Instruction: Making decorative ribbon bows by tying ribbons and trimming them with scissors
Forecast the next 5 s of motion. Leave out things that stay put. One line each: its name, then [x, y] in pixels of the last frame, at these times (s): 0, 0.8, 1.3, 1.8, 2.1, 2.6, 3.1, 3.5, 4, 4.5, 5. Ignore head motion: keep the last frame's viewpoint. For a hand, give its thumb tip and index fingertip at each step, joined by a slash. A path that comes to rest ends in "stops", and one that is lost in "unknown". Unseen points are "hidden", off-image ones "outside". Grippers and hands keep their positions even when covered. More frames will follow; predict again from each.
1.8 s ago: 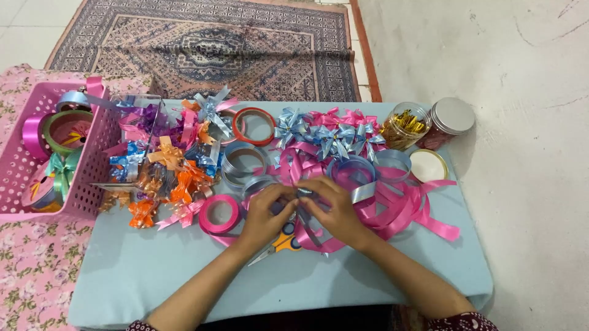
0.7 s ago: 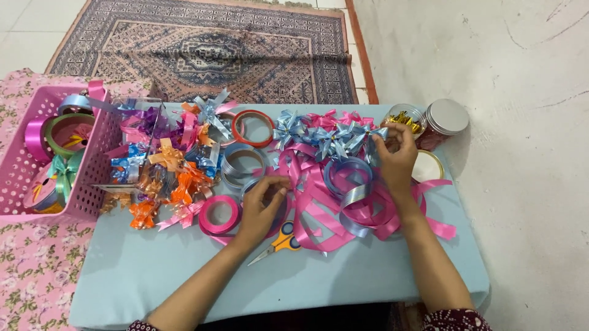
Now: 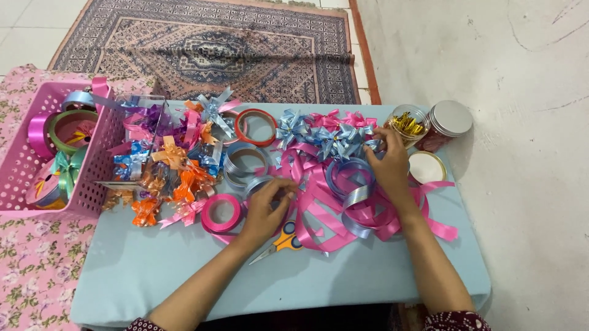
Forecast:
light blue ribbon strip: [352, 204] [352, 204] [352, 204] [352, 211] [334, 200] [279, 192] [273, 205] [268, 192] [262, 210] [298, 188] [298, 196]
left hand: [293, 195]/[297, 186] [297, 196]/[301, 190] [296, 197]/[302, 191] [300, 202]/[306, 197] [312, 217]/[313, 210] [287, 196]/[302, 182] [242, 163]/[248, 156] [199, 149]/[206, 148] [231, 158]/[223, 157] [281, 161]/[284, 161] [287, 168]/[288, 168]
right hand: [365, 149]/[374, 132] [362, 152]/[362, 138] [373, 147]/[374, 135] [350, 213]/[347, 186] [350, 192]/[344, 187] [292, 230]/[295, 192] [294, 217]/[290, 212] [314, 195]/[310, 190] [319, 186]/[311, 182] [307, 167]/[302, 164] [305, 186]/[305, 184]

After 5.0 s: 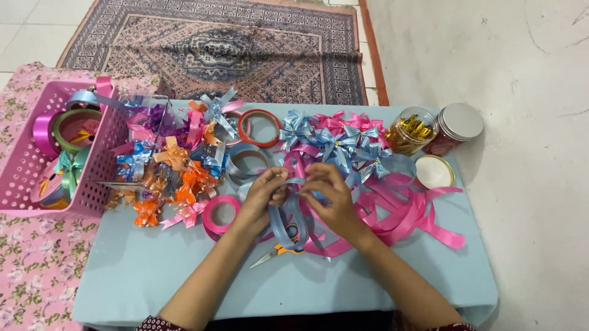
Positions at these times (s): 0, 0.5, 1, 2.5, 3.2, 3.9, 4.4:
light blue ribbon strip: [287, 207] [300, 194] [303, 201] [300, 216] [296, 216] [290, 212] [285, 210]
left hand: [284, 172]/[286, 172] [298, 188]/[299, 181] [299, 193]/[302, 185] [300, 195]/[299, 187] [302, 195]/[301, 189] [297, 190]/[294, 183] [284, 180]/[282, 174]
right hand: [301, 190]/[301, 189] [310, 190]/[311, 178] [312, 187]/[307, 182] [311, 189]/[309, 186] [310, 188]/[309, 186] [301, 205]/[307, 179] [299, 203]/[299, 181]

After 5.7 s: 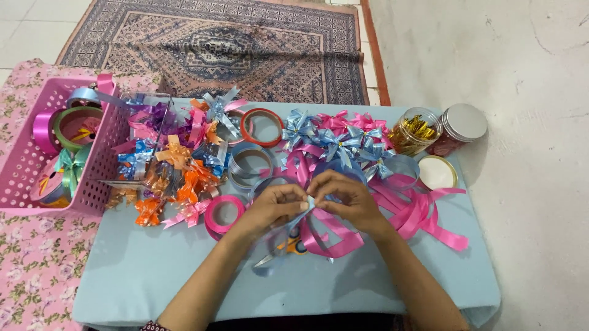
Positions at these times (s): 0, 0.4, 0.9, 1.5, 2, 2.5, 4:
light blue ribbon strip: [296, 219] [292, 219] [296, 221] [298, 220] [300, 216] [302, 208] [302, 208]
right hand: [316, 204]/[315, 203] [316, 198]/[314, 196] [314, 193]/[310, 190] [314, 192]/[311, 187] [319, 186]/[317, 172] [317, 188]/[316, 175] [321, 183]/[316, 172]

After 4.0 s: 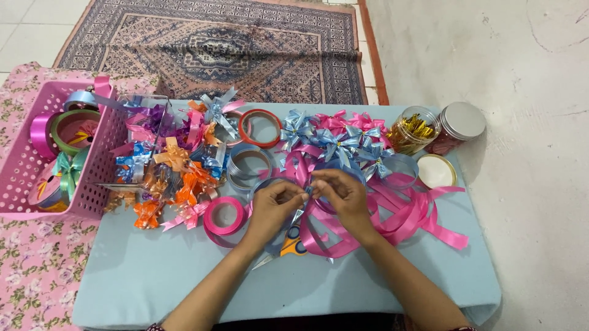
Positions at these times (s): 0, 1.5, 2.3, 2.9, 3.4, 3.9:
light blue ribbon strip: [300, 208] [296, 213] [291, 218] [281, 206] stops
orange-handled scissors: [287, 246] [287, 246] [287, 246] [284, 254] [285, 253] [306, 208]
left hand: [305, 200]/[304, 195] [303, 198]/[302, 193] [301, 198]/[300, 197] [288, 186]/[287, 184] [281, 181]/[282, 177] [287, 184]/[284, 181]
right hand: [319, 183]/[314, 172] [314, 194]/[322, 158] [331, 182]/[336, 154] [302, 256]/[287, 251] [298, 250]/[282, 243] [304, 231]/[297, 210]

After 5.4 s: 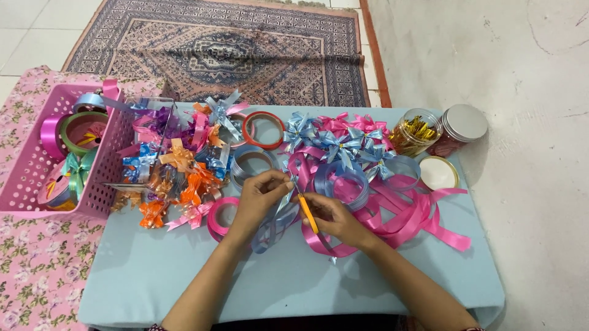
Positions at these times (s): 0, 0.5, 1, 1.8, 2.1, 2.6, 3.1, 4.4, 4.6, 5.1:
light blue ribbon strip: [283, 205] [280, 205] [281, 205] [273, 197] [270, 189] [284, 196] [302, 194] [299, 166] [298, 159] [288, 144]
orange-handled scissors: [305, 206] [303, 204] [305, 204] [302, 209] [286, 248] [292, 245] stops
left hand: [292, 188]/[288, 184] [291, 184]/[288, 182] [291, 187]/[288, 183] [280, 173]/[277, 172] [269, 167]/[269, 163] [287, 179]/[281, 163] [299, 187]/[290, 166] [271, 173]/[278, 167] [262, 170]/[269, 162] [271, 172]/[266, 169]
right hand: [304, 222]/[294, 206] [304, 220]/[294, 203] [306, 218]/[296, 201] [298, 225]/[293, 205] [293, 242]/[280, 240] [298, 222]/[296, 207] [312, 203]/[307, 195] [330, 192]/[326, 173] [339, 183]/[338, 173] [329, 193]/[321, 167]

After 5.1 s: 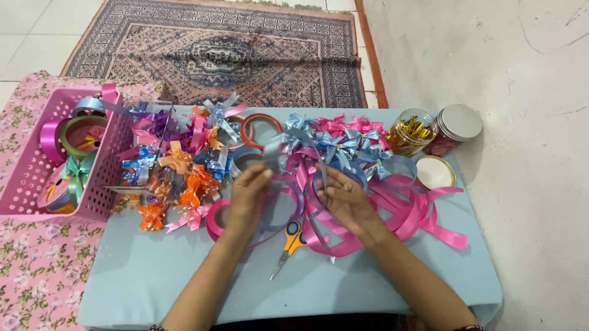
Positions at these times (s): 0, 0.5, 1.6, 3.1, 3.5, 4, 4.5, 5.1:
light blue ribbon strip: [286, 143] [309, 174] [305, 182] [305, 184] [304, 185] [304, 184] [303, 184] [306, 193]
left hand: [270, 171]/[265, 168] [303, 196]/[294, 189] [304, 197]/[298, 192] [300, 199]/[297, 192] [305, 204]/[304, 192] [304, 201]/[301, 192] [306, 201]/[304, 193] [314, 216]/[313, 208]
right hand: [328, 192]/[320, 166] [323, 193]/[322, 184] [311, 202]/[314, 202] [313, 198]/[313, 196] [313, 198]/[314, 195] [313, 200]/[314, 196] [312, 201]/[314, 198] [323, 190]/[318, 171]

